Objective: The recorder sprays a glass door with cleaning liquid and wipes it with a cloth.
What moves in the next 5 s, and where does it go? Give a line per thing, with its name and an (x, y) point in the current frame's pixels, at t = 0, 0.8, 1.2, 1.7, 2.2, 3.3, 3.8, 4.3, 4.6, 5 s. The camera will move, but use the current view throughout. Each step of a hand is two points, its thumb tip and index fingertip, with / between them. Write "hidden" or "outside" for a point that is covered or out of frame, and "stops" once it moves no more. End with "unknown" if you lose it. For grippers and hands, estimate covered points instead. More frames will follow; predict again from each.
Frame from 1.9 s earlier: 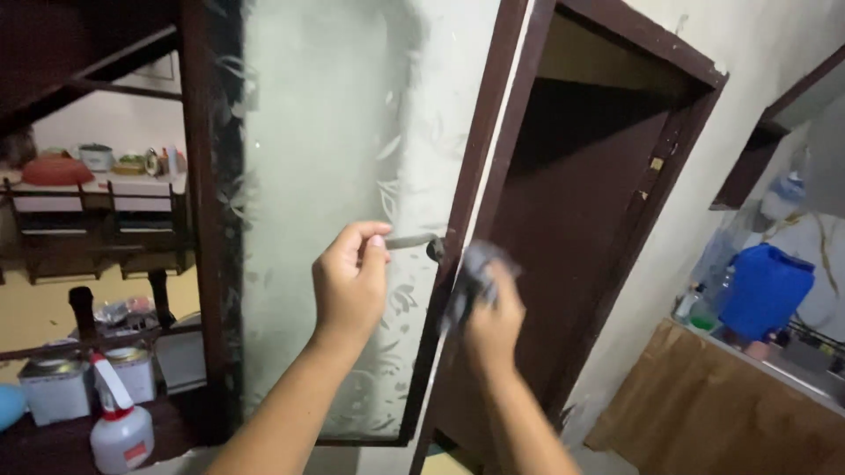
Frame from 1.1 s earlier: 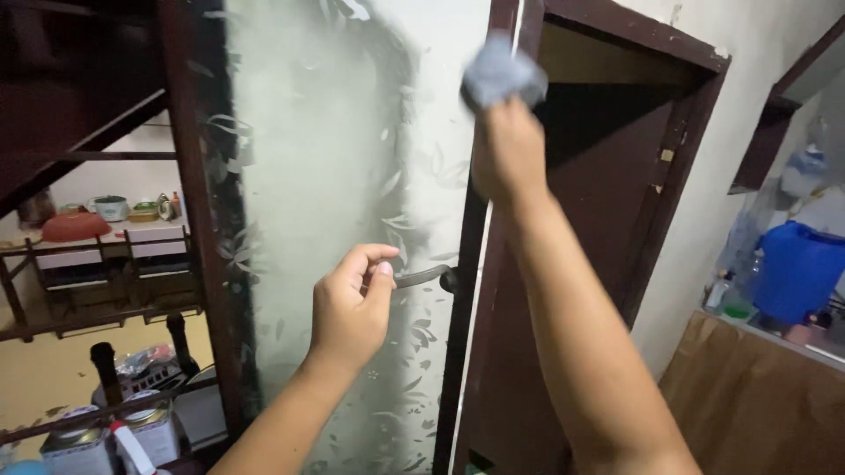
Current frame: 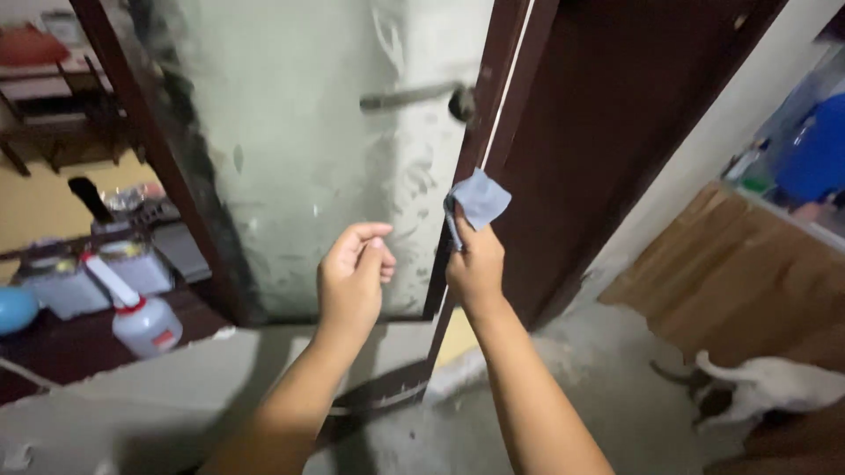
gray-blue cloth: (478, 202) (468, 195) (408, 343) (419, 338) (314, 352) (219, 349) (185, 233) (232, 305) (253, 342) (271, 369)
left hand: (379, 241)/(391, 232) (352, 339)/(364, 338) (337, 362)/(349, 361) (302, 385)/(317, 381) (253, 399)/(269, 394) (160, 344)/(199, 326) (166, 234)/(159, 217) (224, 302)/(220, 293) (245, 337)/(244, 330) (255, 364)/(261, 356)
right hand: (468, 242)/(457, 202) (438, 239)/(441, 199) (409, 375)/(401, 354) (405, 355)/(434, 327) (288, 371)/(319, 335) (319, 386)/(312, 379) (298, 367)/(287, 358) (313, 379)/(302, 374) (319, 383)/(308, 379) (329, 390)/(316, 385)

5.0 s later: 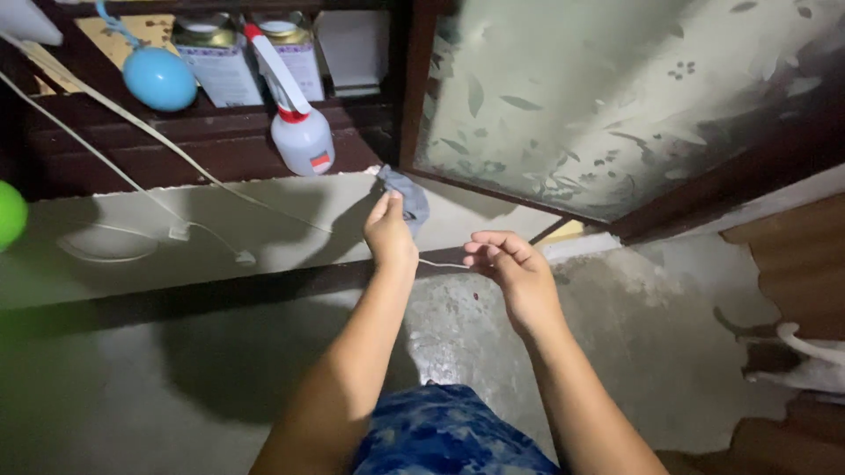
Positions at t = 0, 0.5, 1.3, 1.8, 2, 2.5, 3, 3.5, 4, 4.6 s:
gray-blue cloth: (407, 199) (468, 209) (439, 189) (556, 241) (556, 258) (527, 247) (461, 270) (313, 278) (233, 270) (318, 254)
white spray bottle with red trigger: (298, 127) (298, 127) (298, 127) (298, 127) (298, 127) (298, 127) (298, 127) (298, 127) (217, 114) (433, 206)
left hand: (394, 189)/(398, 181) (446, 185)/(453, 183) (421, 170)/(429, 163) (533, 215)/(554, 211) (529, 213)/(566, 213) (488, 217)/(503, 211) (421, 230)/(462, 226) (255, 258)/(311, 243) (167, 251)/(223, 231) (275, 214)/(318, 214)
right hand: (492, 247)/(476, 237) (521, 255)/(505, 243) (548, 258)/(532, 245) (603, 257)/(603, 239) (602, 248)/(578, 227) (586, 261)/(592, 253) (514, 249)/(506, 225) (368, 216)/(377, 174) (246, 141)/(281, 93) (430, 237)/(483, 173)

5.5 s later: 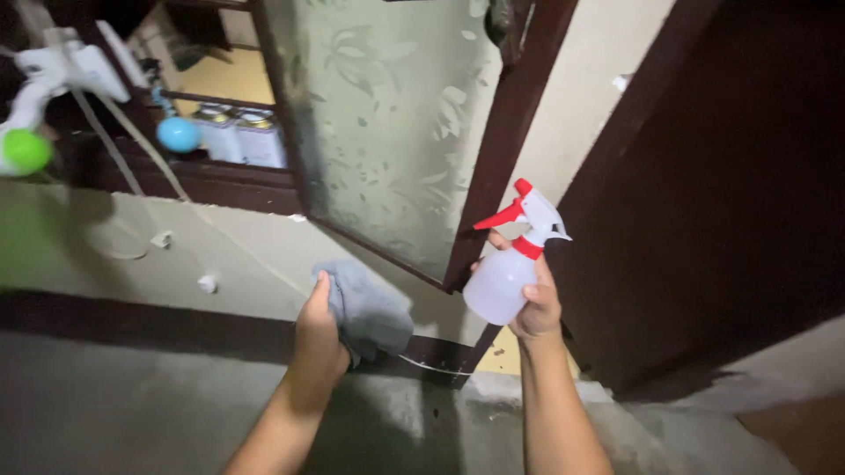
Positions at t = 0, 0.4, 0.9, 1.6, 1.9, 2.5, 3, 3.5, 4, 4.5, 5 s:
gray-blue cloth: (364, 310) (319, 302) (212, 189) outside (342, 221) (356, 367) (334, 212) outside hidden outside (302, 162)
white spray bottle with red trigger: (512, 264) (480, 303) (428, 322) (507, 234) (516, 243) (468, 295) (451, 258) (448, 163) outside outside (445, 114)
left hand: (323, 273)/(360, 269) (257, 284)/(289, 268) (284, 233)/(283, 222) (413, 59)/outside (373, 254)/(372, 223) (356, 366)/(356, 346) (380, 240)/(372, 209) outside unknown
right hand: (530, 289)/(513, 229) (504, 327)/(462, 258) (454, 342)/(412, 277) (519, 270)/(503, 167) (523, 275)/(515, 195) (480, 313)/(462, 256) (464, 282)/(447, 218) (467, 200)/(447, 111) (489, 35)/outside (492, 41)/outside (461, 153)/(443, 58)

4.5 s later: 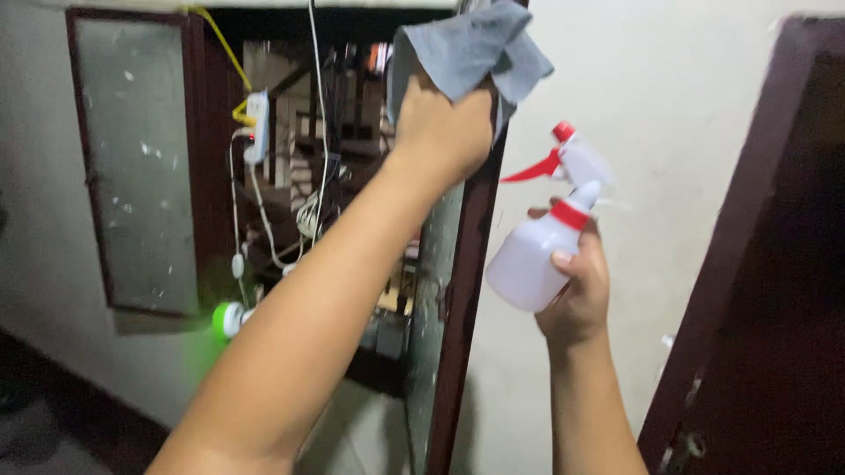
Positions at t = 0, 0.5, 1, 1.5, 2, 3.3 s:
gray-blue cloth: (469, 55) (417, 316) outside outside outside outside
white spray bottle with red trigger: (548, 231) (527, 303) (490, 423) outside outside (395, 429)
wood-framed frosted glass panel: (452, 264) (452, 264) (452, 264) (452, 264) (452, 264) (363, 309)
left hand: (478, 109)/(483, 102) (444, 337)/(454, 312) outside outside outside outside
right hand: (562, 261)/(556, 203) (536, 333)/(530, 271) (503, 452)/(495, 389) outside/(505, 458) outside (385, 423)/(392, 378)

